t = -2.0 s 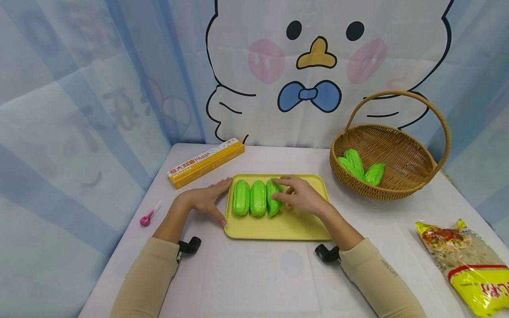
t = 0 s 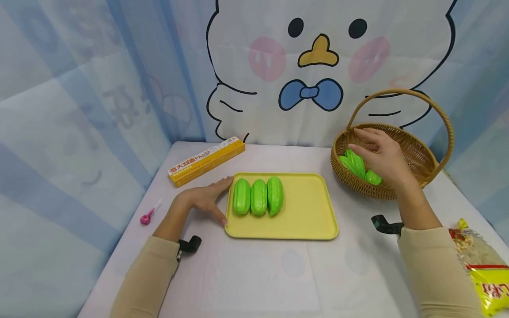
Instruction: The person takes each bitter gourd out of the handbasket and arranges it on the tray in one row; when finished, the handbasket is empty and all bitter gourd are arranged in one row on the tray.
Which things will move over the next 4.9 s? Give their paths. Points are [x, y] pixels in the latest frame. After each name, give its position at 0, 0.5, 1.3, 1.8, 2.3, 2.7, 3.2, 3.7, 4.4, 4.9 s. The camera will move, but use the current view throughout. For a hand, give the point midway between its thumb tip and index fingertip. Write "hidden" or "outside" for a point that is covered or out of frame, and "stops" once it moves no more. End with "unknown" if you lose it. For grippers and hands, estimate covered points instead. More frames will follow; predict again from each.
green bitter gourd: [374, 177] [374, 177] [374, 177] [375, 175] [376, 175] [376, 173] [380, 164] [376, 148] [354, 141] [338, 151]
right hand: [352, 138] [365, 143] [373, 151] [369, 164] [369, 169] [371, 165] [375, 153] [368, 140] [350, 133] [334, 144]

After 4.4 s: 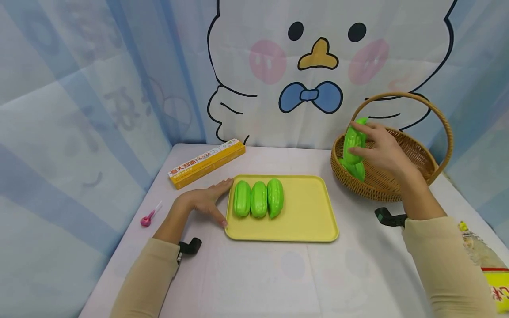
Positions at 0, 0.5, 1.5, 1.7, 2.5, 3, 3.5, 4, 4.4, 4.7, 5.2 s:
green bitter gourd: [354, 143] [337, 153] [315, 170] [311, 173] [301, 189] [295, 194] [294, 196] stops
right hand: [349, 136] [334, 146] [312, 164] [309, 167] [296, 181] [291, 185] stops

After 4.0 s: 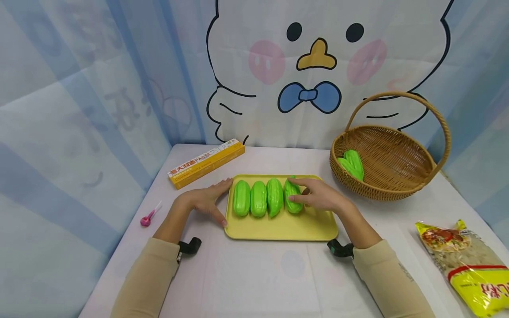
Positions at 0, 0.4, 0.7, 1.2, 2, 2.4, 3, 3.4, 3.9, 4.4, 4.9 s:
right hand: [289, 188] [289, 190] [289, 190] [290, 187] [322, 150] [336, 142] [347, 137] [351, 141] [351, 145] [350, 153] [350, 156]

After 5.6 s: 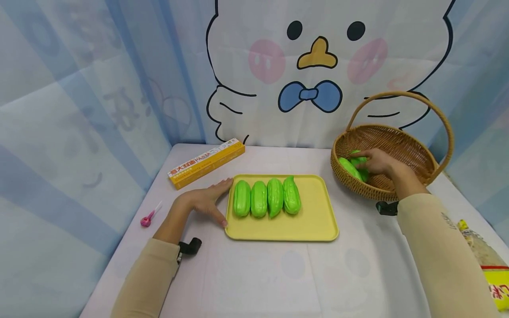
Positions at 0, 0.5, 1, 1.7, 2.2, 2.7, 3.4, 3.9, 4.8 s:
green bitter gourd: [360, 163] [363, 154] [361, 144] [338, 150] [322, 163] [312, 175] [309, 189] [308, 195] [307, 196]
right hand: [353, 161] [357, 149] [354, 138] [334, 145] [322, 158] [309, 171] [305, 184] [303, 189] [303, 188]

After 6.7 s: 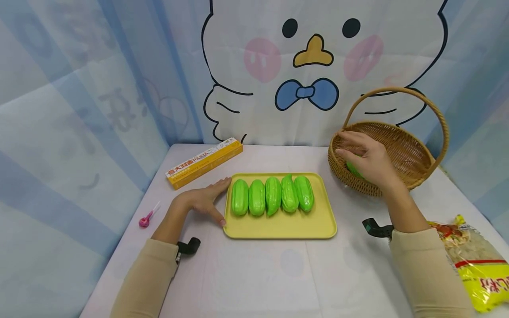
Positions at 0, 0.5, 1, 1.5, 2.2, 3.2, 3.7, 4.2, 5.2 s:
green bitter gourd: [354, 169] [354, 169] [354, 169] [354, 169] [361, 170] [362, 168] [362, 157] [360, 144] [325, 165]
right hand: [337, 143] [354, 138] [356, 141] [357, 151] [356, 162] [355, 161] [357, 151] [357, 138] [325, 161]

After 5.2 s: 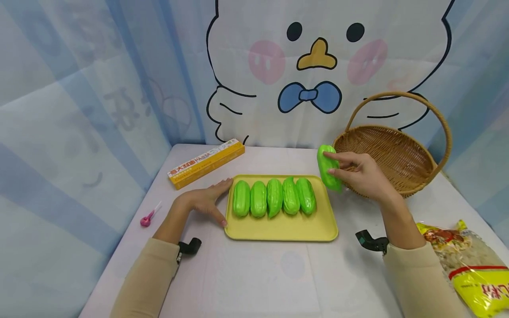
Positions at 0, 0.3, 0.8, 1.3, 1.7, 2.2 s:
green bitter gourd: [329, 168] [325, 173] [322, 185] [324, 192] [324, 195] [324, 196]
right hand: [327, 164] [324, 169] [317, 180] [316, 185] stops

